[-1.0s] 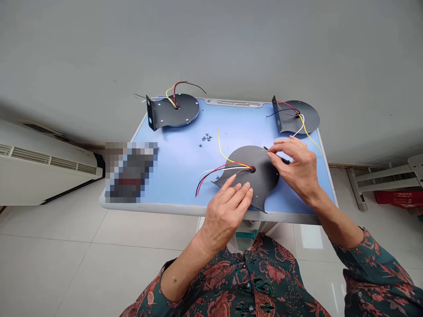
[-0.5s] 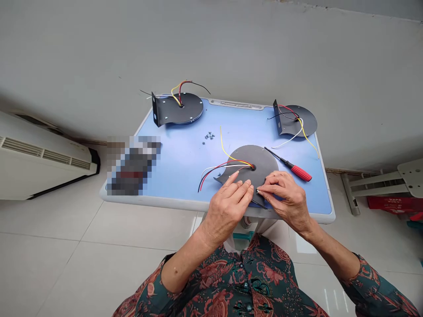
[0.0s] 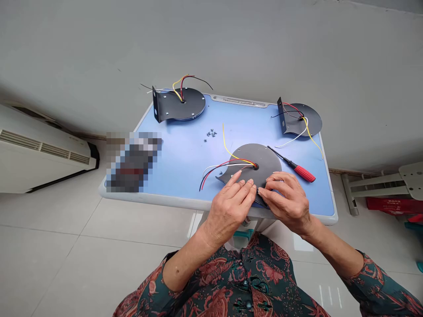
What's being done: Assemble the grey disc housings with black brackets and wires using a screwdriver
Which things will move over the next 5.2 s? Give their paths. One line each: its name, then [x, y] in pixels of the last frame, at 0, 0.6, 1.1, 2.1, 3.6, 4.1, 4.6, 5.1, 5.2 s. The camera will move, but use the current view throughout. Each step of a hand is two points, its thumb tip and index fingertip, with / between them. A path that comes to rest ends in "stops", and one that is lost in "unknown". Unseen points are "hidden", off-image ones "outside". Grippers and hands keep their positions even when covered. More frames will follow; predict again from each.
red-handled screwdriver: [296, 167] [296, 167] [296, 167] [296, 167] [296, 167] [296, 167] [296, 167] [313, 175] [337, 181]
right hand: [263, 191]/[261, 195] [266, 192]/[261, 195] [266, 198]/[263, 202] [267, 190]/[261, 195] [264, 190]/[263, 196] [268, 192]/[261, 194] [264, 191]/[263, 193] [318, 179]/[317, 175] [340, 186]/[341, 179]

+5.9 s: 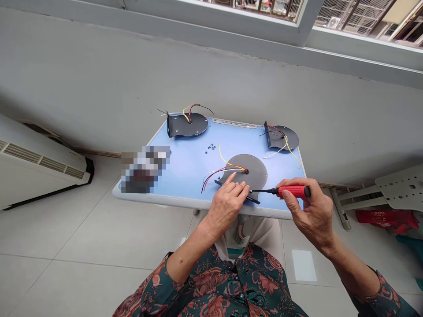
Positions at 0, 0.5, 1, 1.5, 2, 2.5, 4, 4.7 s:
red-handled screwdriver: [282, 191] [275, 190] [270, 181] [261, 175] [261, 187] hidden [265, 186] [267, 181]
left hand: [245, 192]/[250, 188] [246, 193]/[250, 187] [252, 186]/[257, 185] [257, 185]/[252, 192] [249, 171]/[256, 168] [251, 179]/[255, 168] stops
right hand: [283, 191]/[285, 186] [272, 188]/[282, 191] [259, 179]/[275, 187] [270, 178]/[264, 171] [266, 186]/[274, 191] unknown

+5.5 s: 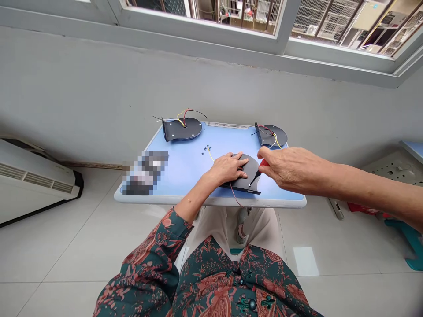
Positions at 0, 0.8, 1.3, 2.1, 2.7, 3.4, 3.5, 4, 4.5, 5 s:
grey disc housing with black bracket and wires: [245, 173] [244, 173] [244, 173] [241, 174] [237, 173] [237, 174] [237, 174] [233, 172] [234, 174] [235, 185]
red-handled screwdriver: [261, 168] [260, 172] [261, 170] [261, 162] [241, 166] [239, 165] [239, 166] [237, 160] [230, 161] [230, 160]
small silver screw: [250, 186] [249, 185] [249, 186] [251, 185] [251, 185] [251, 185] [251, 185] [248, 185] [248, 185] [228, 197]
left hand: [247, 176]/[249, 161] [247, 176]/[248, 163] [247, 176]/[248, 162] [242, 165]/[246, 164] [226, 180]/[237, 165] [223, 181]/[236, 165] [223, 181]/[236, 165] [229, 172]/[236, 164] [233, 174]/[228, 176] [223, 169]/[224, 170]
right hand: [265, 167]/[272, 170] [266, 170]/[268, 171] [262, 166]/[270, 168] [262, 158]/[270, 165] [245, 162]/[249, 167] [242, 161]/[247, 166] [242, 161]/[247, 167] [228, 157]/[246, 160] [235, 161]/[233, 159] [228, 157]/[244, 162]

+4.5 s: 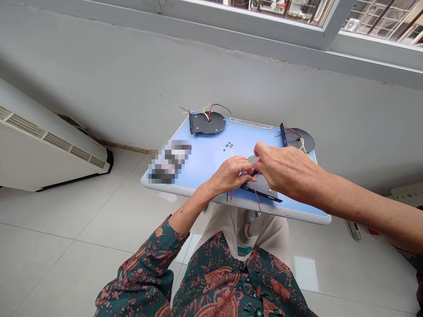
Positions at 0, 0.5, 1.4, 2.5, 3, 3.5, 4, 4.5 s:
grey disc housing with black bracket and wires: [262, 180] [263, 192] [265, 190] [268, 188] stops
red-handled screwdriver: [258, 165] [259, 163] [262, 158] [265, 158] [263, 154] [266, 155] [318, 179] [341, 195]
small silver screw: [270, 191] [247, 200] hidden hidden hidden hidden [252, 197] [252, 197]
left hand: [256, 177]/[251, 178] [246, 171]/[247, 171] [241, 189]/[240, 174] [244, 192]/[240, 173] [244, 192]/[239, 173] [249, 192]/[241, 174] [235, 174]/[237, 175] [228, 175]/[229, 177]
right hand: [265, 165]/[261, 162] [258, 161]/[273, 167] [259, 153]/[271, 159] [266, 155]/[266, 155] [258, 150]/[267, 152] [264, 150]/[276, 158] [329, 172]/[322, 180] [353, 191]/[346, 198]

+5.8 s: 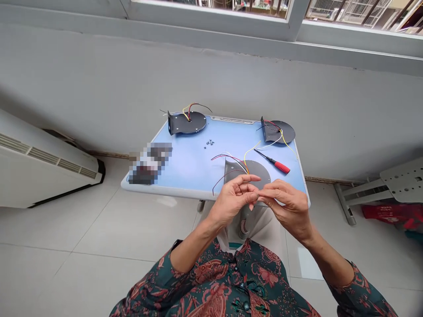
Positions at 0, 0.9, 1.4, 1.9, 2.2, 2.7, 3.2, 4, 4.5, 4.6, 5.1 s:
grey disc housing with black bracket and wires: [246, 179] [247, 181] [247, 181] [241, 180] [237, 176] [235, 177] [233, 178] stops
small silver screw: hidden hidden [231, 190] [225, 186] [219, 181] [217, 180] [216, 179] [215, 179] stops
small silver screw: [233, 166] [233, 169] [232, 168] [231, 164] [228, 161] stops
small silver screw: [258, 194] [263, 196] [262, 195] [255, 165] [250, 160] [250, 164] [249, 165] [247, 168] [246, 170] stops
left hand: [263, 194]/[259, 181] [250, 203]/[255, 199] [249, 203]/[255, 195] [239, 199]/[245, 194] [234, 197]/[236, 189] [234, 196]/[237, 186] [244, 199]/[242, 181] [248, 196]/[251, 182] [241, 198]/[251, 181] [242, 199]/[250, 181] [245, 198]/[251, 180]
right hand: [261, 195]/[255, 196] [265, 194]/[261, 195] [265, 193]/[261, 193] [256, 163]/[254, 165] [250, 159]/[249, 160] [250, 161]/[249, 162] [251, 161]/[249, 163] [250, 162]/[248, 165] [250, 165]/[247, 167] stops

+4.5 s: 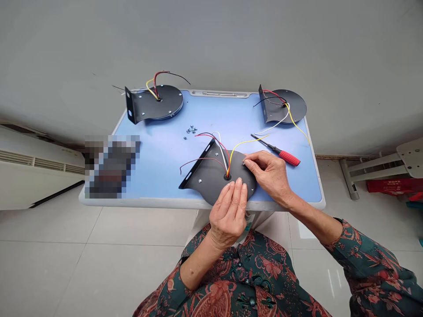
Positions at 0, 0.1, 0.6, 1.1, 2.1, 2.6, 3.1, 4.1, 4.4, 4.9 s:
grey disc housing with black bracket and wires: [223, 177] [224, 178] [223, 176] [222, 176] [222, 177] [222, 174] [221, 171] stops
small silver screw: [200, 180] [200, 180] [199, 180] [199, 179] [199, 180] [200, 173] [198, 171] [199, 163] stops
small silver screw: [216, 154] [217, 155] [216, 154] [217, 154] [217, 154] [218, 150] [217, 151] [218, 144] [219, 145] [221, 145]
small silver screw: [243, 163] [244, 163] [243, 164] [243, 165] [242, 166] [251, 165] [251, 183] [252, 166] [251, 167] [248, 162]
left hand: [238, 208]/[249, 186] [239, 208]/[248, 186] [242, 208]/[249, 185] [245, 201]/[248, 184] [249, 200]/[250, 183] [247, 196]/[250, 181] [246, 194]/[250, 179] [242, 193]/[247, 179] [241, 193]/[246, 176] [235, 194]/[242, 177]
right hand: [247, 160]/[243, 164] [246, 161]/[243, 165] [246, 162]/[242, 166] [246, 163]/[242, 166] [246, 164]/[241, 168] [252, 163]/[248, 166] [256, 182]/[250, 185] [254, 164]/[251, 166] [255, 165]/[251, 168] [247, 161]/[247, 165]

